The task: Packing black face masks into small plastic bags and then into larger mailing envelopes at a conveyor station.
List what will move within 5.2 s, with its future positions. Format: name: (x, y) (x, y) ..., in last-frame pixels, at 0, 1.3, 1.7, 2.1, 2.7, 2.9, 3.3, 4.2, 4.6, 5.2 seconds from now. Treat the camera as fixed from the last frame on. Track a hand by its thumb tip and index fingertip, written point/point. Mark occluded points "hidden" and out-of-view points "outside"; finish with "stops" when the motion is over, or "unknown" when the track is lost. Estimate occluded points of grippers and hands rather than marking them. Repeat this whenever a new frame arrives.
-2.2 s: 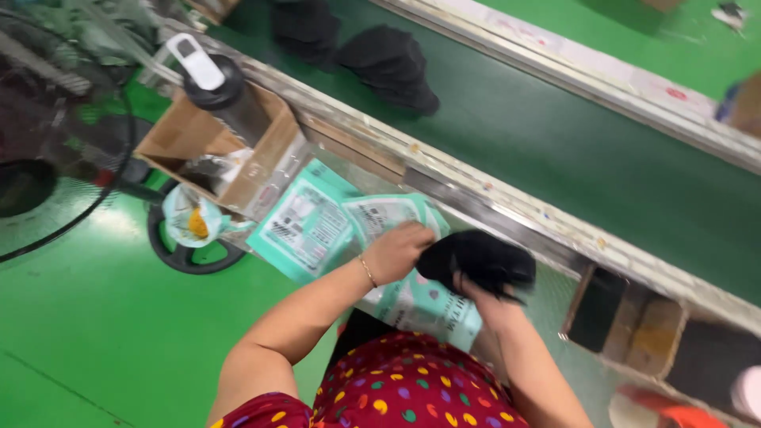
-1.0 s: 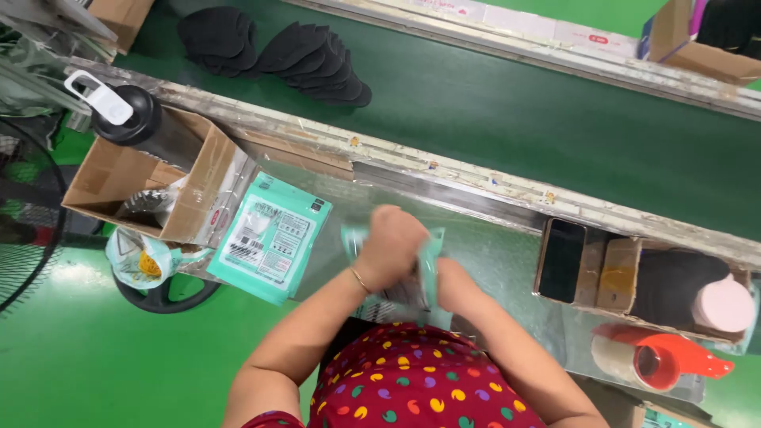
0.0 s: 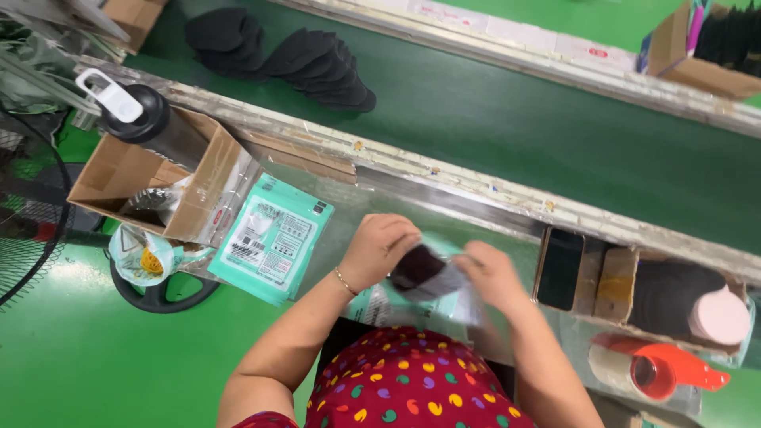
stack of black face masks: (319, 69) (446, 231) (431, 247) (426, 255) (436, 250) (436, 239) (452, 241) (403, 300) (414, 296) (523, 202)
teal and clear plastic bag: (272, 238) (272, 238) (272, 238) (272, 238) (269, 234) (286, 228) (372, 246) (394, 279) (406, 291) (548, 187)
left hand: (416, 240)/(412, 235) (412, 247)/(424, 209) (407, 260)/(408, 207) (384, 266)/(395, 227) (296, 212)/(285, 206) (316, 215)/(318, 212) (393, 277)/(402, 268) (417, 249)/(415, 247) (425, 270)/(422, 261) (367, 184)/(358, 164)
right hand: (457, 261)/(467, 261) (447, 243)/(454, 215) (422, 268)/(450, 223) (420, 275)/(419, 256) (436, 271)/(432, 257) (430, 262)/(434, 248) (440, 254)/(440, 244) (413, 296)/(410, 288) (428, 273)/(428, 268) (582, 235)/(567, 244)

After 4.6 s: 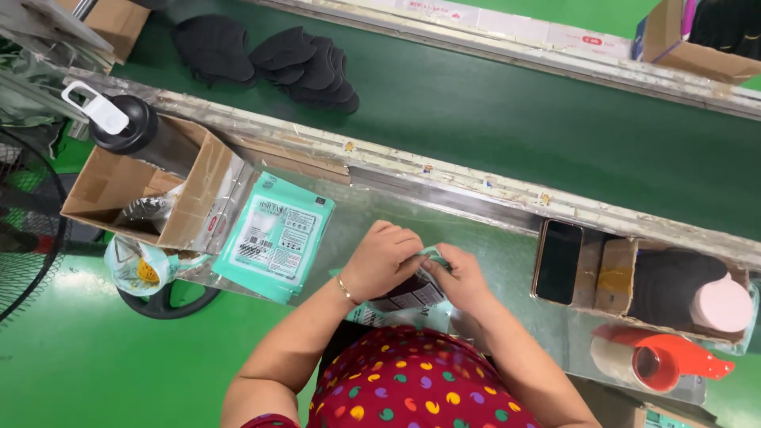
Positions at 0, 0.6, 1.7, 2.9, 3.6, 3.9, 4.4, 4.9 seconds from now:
stack of black face masks: (408, 290) (518, 192) hidden hidden hidden hidden hidden hidden
teal and clear plastic bag: (402, 285) (544, 176) hidden hidden hidden hidden hidden hidden
stack of black face masks: (306, 68) (306, 68) (438, 238) (438, 243) (436, 240) (429, 242) (400, 259) (417, 265)
teal and clear plastic bag: (274, 237) (274, 237) (274, 237) (296, 220) (379, 256) (387, 259) (401, 246) (426, 252)
left hand: (421, 264)/(417, 255) (361, 180)/(351, 160) (408, 254)/(412, 203) (326, 209)/(327, 206) (399, 225)/(397, 213) (398, 215)/(393, 220) (414, 219)/(407, 217) (424, 241)/(421, 234)
right hand: (425, 267)/(425, 262) (581, 223)/(566, 233) (441, 254)/(445, 226) (434, 261)/(431, 243) (423, 267)/(423, 246) (434, 257)/(424, 247) (431, 264)/(433, 259) (437, 256)/(439, 255)

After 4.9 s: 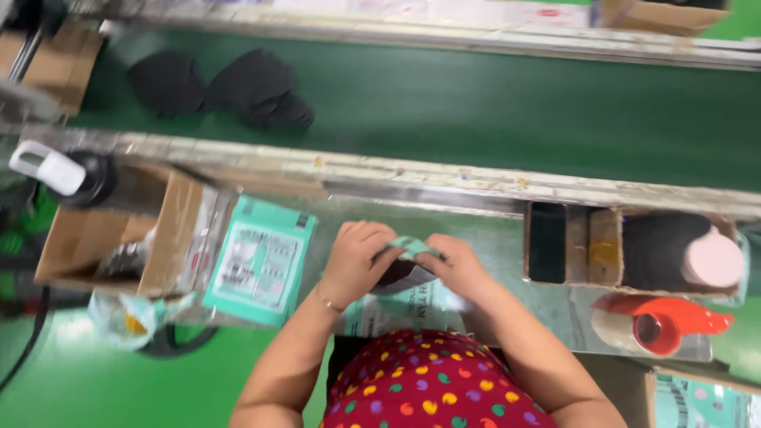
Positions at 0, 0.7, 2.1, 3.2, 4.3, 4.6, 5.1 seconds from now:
stack of black face masks: (401, 272) (727, 143) (727, 143) (727, 143) (727, 143) (727, 143) hidden
teal and clear plastic bag: (398, 269) (658, 114) stops
stack of black face masks: (259, 90) (259, 90) (423, 261) (426, 236) (385, 302) (389, 297) (397, 285)
teal and clear plastic bag: (259, 259) (259, 259) (259, 259) (313, 255) (373, 309) (375, 310) (377, 298)
left hand: (400, 252)/(396, 245) (305, 129)/(251, 84) (314, 236)/(320, 228) (380, 267)/(382, 251) (398, 268)/(392, 266) (393, 274)/(386, 263) (374, 254)/(372, 248)
right hand: (420, 259)/(423, 258) (453, 252)/(455, 246) (421, 258)/(418, 239) (398, 266)/(397, 245) (404, 270)/(401, 264) (410, 273)/(412, 269) (431, 264)/(433, 260)

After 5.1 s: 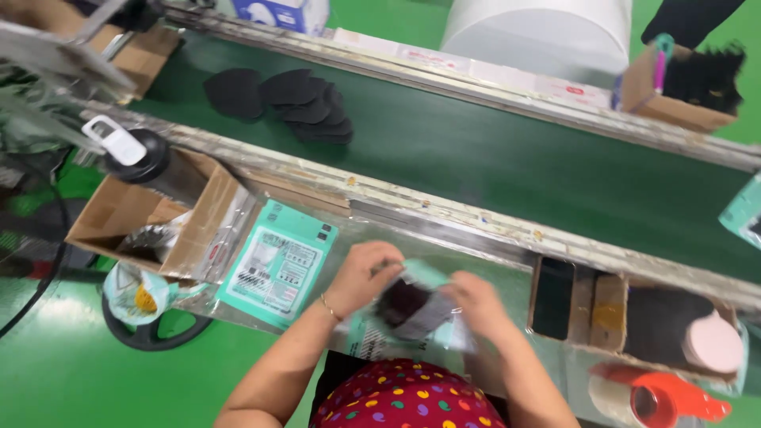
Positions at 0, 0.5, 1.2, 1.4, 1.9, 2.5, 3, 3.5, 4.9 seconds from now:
teal and clear plastic bag: (414, 302) (688, 202) stops
stack of black face masks: (307, 105) (307, 105) (401, 188) (440, 270) (409, 291) (428, 280) (420, 277) (436, 275) (383, 333)
teal and clear plastic bag: (278, 262) (278, 262) (278, 262) (278, 262) (278, 262) (263, 258) (325, 251) (335, 286) (382, 329)
left hand: (400, 269)/(398, 264) (346, 140)/(306, 88) (386, 226)/(396, 216) (404, 280)/(422, 264) (400, 295)/(393, 238) (310, 237)/(300, 229) (375, 274)/(378, 265) (402, 299)/(406, 275) (410, 293)/(405, 288)
right hand: (446, 293)/(448, 289) (451, 281)/(453, 271) (426, 263)/(449, 233) (436, 283)/(438, 256) (412, 323)/(419, 275) (433, 297)/(435, 271) (421, 295)/(422, 278) (416, 300)/(413, 285) (414, 294)/(411, 286)

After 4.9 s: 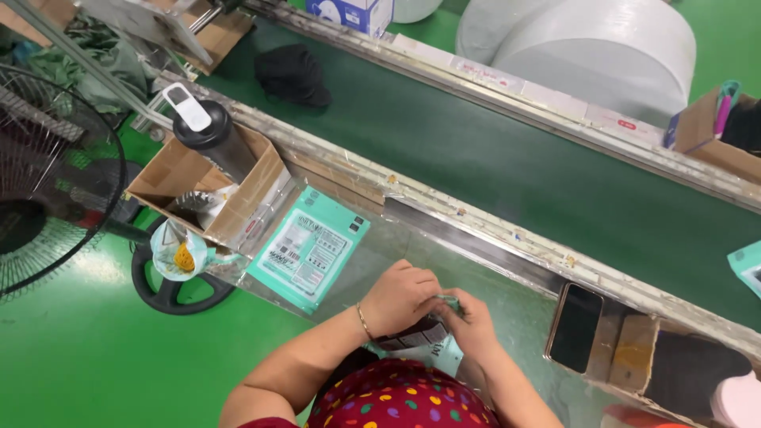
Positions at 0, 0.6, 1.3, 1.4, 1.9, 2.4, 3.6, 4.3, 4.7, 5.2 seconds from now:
stack of black face masks: (410, 334) (419, 309) hidden hidden hidden hidden hidden hidden hidden hidden
teal and clear plastic bag: (414, 328) (424, 305) outside stops
stack of black face masks: (291, 75) (291, 75) (291, 75) (368, 104) (444, 201) (457, 282) (463, 283) (464, 294) (485, 279) (438, 291)
teal and clear plastic bag: (308, 248) (308, 248) (308, 248) (308, 248) (308, 248) (308, 248) (315, 242) (319, 247) (404, 260) (409, 296)
left hand: (438, 304)/(435, 298) (432, 288)/(427, 281) (403, 149)/(382, 106) (401, 152)/(375, 96) (428, 218)/(440, 211) (429, 331)/(441, 256) (335, 219)/(331, 214) (343, 237)/(340, 231) (416, 297)/(429, 291) (434, 270)/(433, 269)
right hand: (437, 309)/(436, 300) (452, 312)/(458, 311) (480, 308)/(481, 300) (462, 311)/(465, 303) (466, 288)/(502, 257) (440, 316)/(440, 285) (449, 302)/(455, 283) (457, 315)/(453, 297) (473, 286)/(475, 275) (435, 325)/(434, 308)

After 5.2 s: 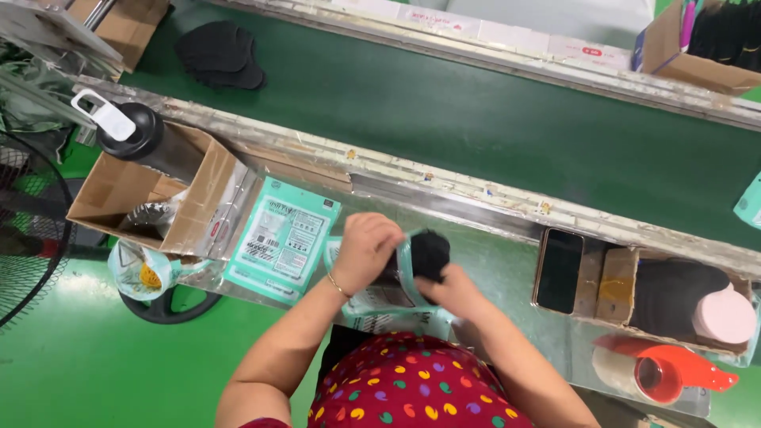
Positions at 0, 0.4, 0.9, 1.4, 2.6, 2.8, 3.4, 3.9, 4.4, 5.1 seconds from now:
stack of black face masks: (416, 258) (392, 279) (399, 290) (408, 298) hidden hidden hidden hidden hidden hidden
teal and clear plastic bag: (378, 276) (382, 263) (402, 287) (418, 293) hidden hidden hidden hidden hidden hidden
stack of black face masks: (220, 55) (220, 55) (220, 55) (220, 55) (295, 58) (296, 59) (413, 250) (411, 292) (446, 254) (442, 246)
teal and clear plastic bag: (282, 240) (282, 240) (282, 240) (282, 240) (282, 240) (282, 240) (282, 240) (282, 240) (285, 244) (363, 231)
left hand: (403, 242)/(401, 241) (408, 247)/(401, 246) (419, 263)/(413, 255) (413, 261)/(412, 255) (332, 101)/(302, 54) (309, 82)/(310, 78) (392, 274)/(388, 213) (387, 289)/(408, 261) (306, 214)/(298, 206) (399, 272)/(403, 261)
right hand: (420, 290)/(417, 274) (419, 282)/(415, 279) (434, 278)/(442, 251) (431, 273)/(441, 271) (435, 253)/(435, 245) (436, 254)/(436, 246) (423, 271)/(432, 236) (413, 292)/(411, 254) (437, 273)/(433, 253) (412, 272)/(411, 258)

